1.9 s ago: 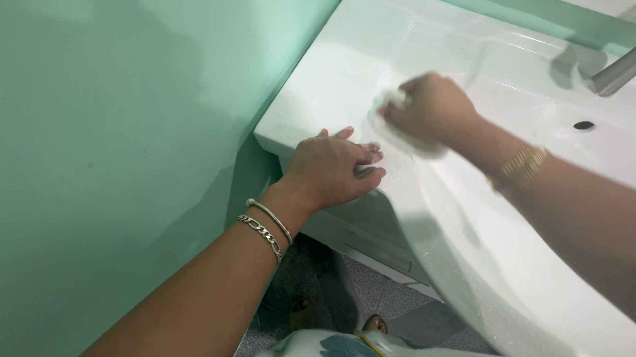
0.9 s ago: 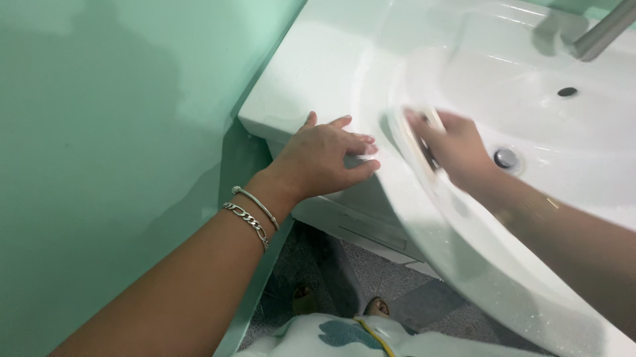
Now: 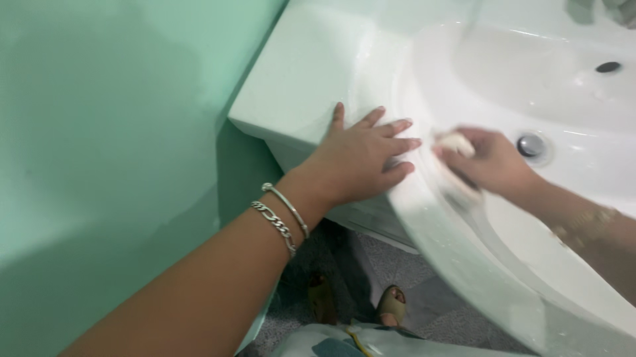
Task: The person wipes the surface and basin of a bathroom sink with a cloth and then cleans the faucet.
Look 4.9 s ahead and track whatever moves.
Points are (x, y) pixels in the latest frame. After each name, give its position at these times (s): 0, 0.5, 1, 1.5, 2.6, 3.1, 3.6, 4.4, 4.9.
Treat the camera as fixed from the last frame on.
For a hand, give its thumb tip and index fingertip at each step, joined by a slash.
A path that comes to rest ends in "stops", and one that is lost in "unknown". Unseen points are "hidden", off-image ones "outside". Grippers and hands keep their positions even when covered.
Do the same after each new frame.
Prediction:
white scrub sponge with handle: (454, 171) (492, 189) (432, 147) (479, 184) (563, 230) (473, 200) (563, 263) (443, 171) (489, 209)
left hand: (406, 167)/(412, 142) (412, 176)/(397, 178) (424, 179)/(402, 184) (422, 186)/(401, 173) (429, 184)/(414, 172) (446, 172)/(441, 171) (456, 182)/(451, 178) (415, 133)/(421, 116) (377, 122)/(375, 88)
right hand: (439, 153)/(438, 145) (480, 180)/(485, 174) (419, 123)/(427, 122) (468, 173)/(480, 165) (530, 211)/(546, 192) (448, 175)/(451, 178) (504, 247)/(512, 241) (436, 155)/(434, 162) (461, 199)/(457, 196)

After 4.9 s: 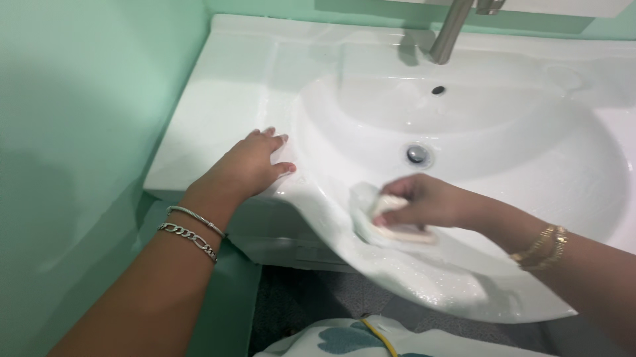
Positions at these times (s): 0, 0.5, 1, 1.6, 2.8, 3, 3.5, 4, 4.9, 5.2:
white scrub sponge with handle: (399, 223) (311, 148) (295, 91) (324, 73) (383, 68) (398, 58) (379, 63) (382, 41) (351, 41) (248, 39)
left hand: (292, 168)/(287, 139) (286, 171)/(277, 140) (287, 169)/(276, 118) (295, 147)/(295, 113) (286, 143)/(305, 84) (292, 145)/(311, 83) (292, 143)/(308, 79) (286, 141)/(300, 77) (280, 140)/(294, 82) (286, 133)/(296, 85)
right hand: (373, 220)/(374, 217) (285, 143)/(297, 127) (273, 78)/(287, 75) (307, 64)/(320, 61) (367, 53)/(381, 51) (380, 43)/(396, 43) (361, 33)/(375, 48) (366, 38)/(398, 20) (333, 50)/(350, 26) (242, 50)/(241, 21)

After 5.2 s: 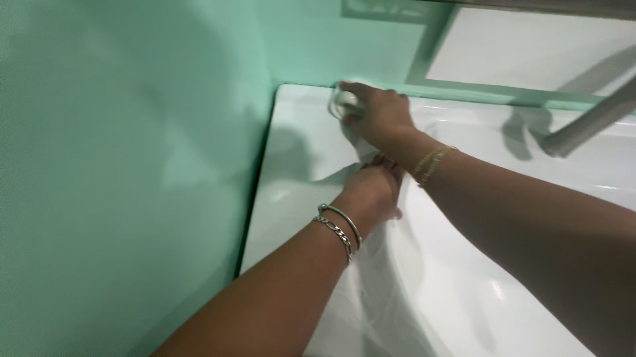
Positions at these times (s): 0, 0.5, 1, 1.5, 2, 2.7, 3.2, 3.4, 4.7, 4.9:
white scrub sponge with handle: (352, 107) (343, 108) (287, 91) (380, 110) (290, 89) (328, 98) (443, 115) (493, 151) outside outside
left hand: (397, 215)/(402, 159) (344, 187)/(329, 132) (354, 185)/(329, 137) (338, 180)/(318, 127) (351, 179)/(334, 143) (346, 174)/(340, 141) (370, 184)/(367, 143) (422, 200)/(425, 157) (585, 110)/(625, 107) (584, 103)/(630, 101)
right hand: (345, 120)/(343, 87) (338, 125)/(328, 91) (282, 104)/(269, 75) (361, 113)/(364, 92) (280, 96)/(275, 79) (310, 102)/(311, 85) (425, 113)/(436, 96) (476, 133)/(496, 129) outside (627, 19)/outside

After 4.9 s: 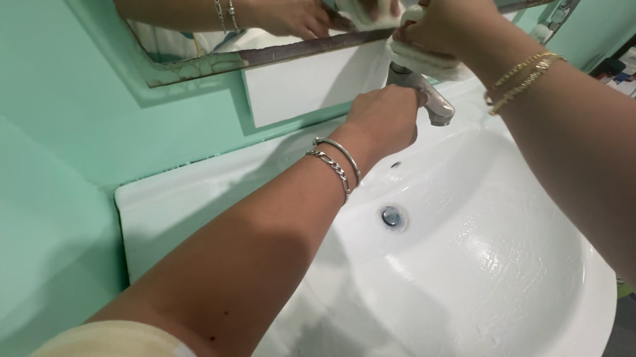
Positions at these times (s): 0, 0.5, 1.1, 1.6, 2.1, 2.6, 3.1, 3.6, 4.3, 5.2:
white scrub sponge with handle: (427, 52) (439, 55) (466, 69) (460, 66) (455, 56) (470, 55) (480, 82) (489, 124) (439, 100) (483, 93)
metal faucet lever: (424, 48) (424, 48) (424, 48) (424, 48) (424, 48) (424, 48) (424, 48) (425, 42) (440, 29) (440, 29)
left hand: (396, 119)/(425, 105) (397, 116)/(415, 112) (401, 108)/(423, 102) (404, 101)/(429, 89) (410, 96)/(411, 94) (409, 109)/(415, 108) (403, 119)/(424, 103) (406, 94)/(436, 70) (395, 80)/(402, 64) (410, 90)/(404, 67)
right hand: (396, 42)/(424, 19) (413, 42)/(442, 27) (437, 50)/(465, 37) (430, 66)/(461, 42) (423, 59)/(444, 33) (441, 62)/(460, 36) (457, 83)/(469, 65) (463, 130)/(481, 103) (420, 122)/(433, 77) (456, 93)/(472, 82)

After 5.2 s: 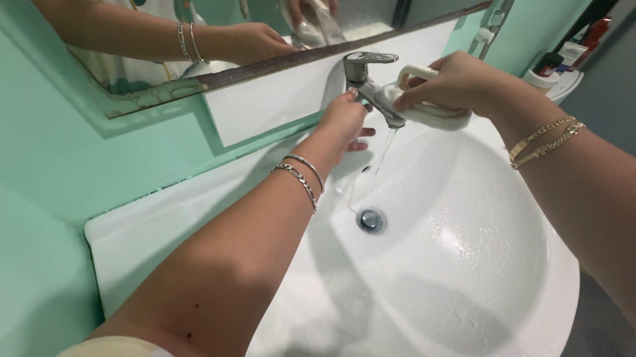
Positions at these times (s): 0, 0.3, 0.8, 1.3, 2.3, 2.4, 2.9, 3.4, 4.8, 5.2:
white scrub sponge with handle: (427, 101) (425, 93) (411, 81) (408, 80) (401, 82) (399, 83) (407, 89) (406, 89) (420, 99) (386, 102)
left hand: (364, 107)/(358, 88) (365, 113)/(365, 89) (373, 117)/(366, 87) (382, 117)/(369, 89) (380, 127)/(365, 90) (381, 129)/(370, 91) (381, 131)/(366, 92) (384, 137)/(369, 97) (381, 141)/(365, 99) (379, 136)/(379, 105)
right hand: (404, 104)/(418, 93) (398, 93)/(409, 84) (392, 77)/(402, 78) (387, 76)/(394, 68) (379, 80)/(395, 76) (376, 78)/(393, 77) (386, 81)/(398, 79) (386, 83)/(398, 80) (396, 97)/(410, 90) (370, 114)/(385, 86)

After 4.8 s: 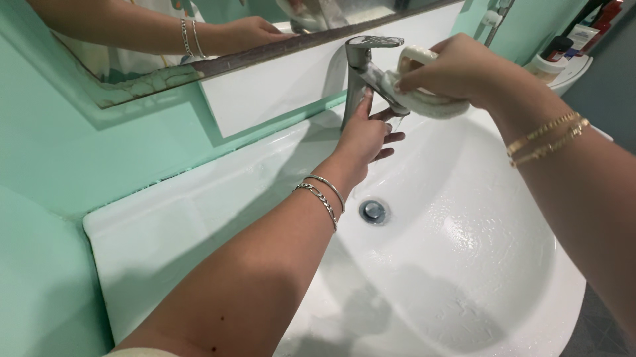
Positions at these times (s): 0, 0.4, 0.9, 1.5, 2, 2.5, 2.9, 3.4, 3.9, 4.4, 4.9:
white scrub sponge with handle: (425, 87) (389, 92) (372, 88) (383, 92) (379, 87) (430, 106) (419, 130) (408, 146) (355, 128) (369, 158) (346, 174)
metal faucet lever: (375, 42) (375, 42) (375, 42) (375, 42) (375, 42) (375, 42) (375, 42) (375, 42) (375, 42) (372, 60) (358, 55)
left hand: (385, 132)/(366, 88) (382, 127)/(381, 94) (374, 133)/(369, 101) (376, 137)/(368, 104) (376, 133)/(372, 103) (368, 105)/(366, 87) (370, 116)/(371, 89) (363, 127)/(360, 111) (343, 142)/(334, 122) (393, 101)/(395, 47) (324, 145)/(322, 103)
right hand: (400, 86)/(413, 77) (373, 104)/(388, 73) (358, 108)/(382, 73) (368, 115)/(385, 79) (367, 103)/(381, 70) (434, 88)/(410, 94) (438, 107)/(405, 113) (421, 126)/(391, 127) (367, 108)/(359, 116) (377, 124)/(359, 130) (329, 187)/(343, 159)

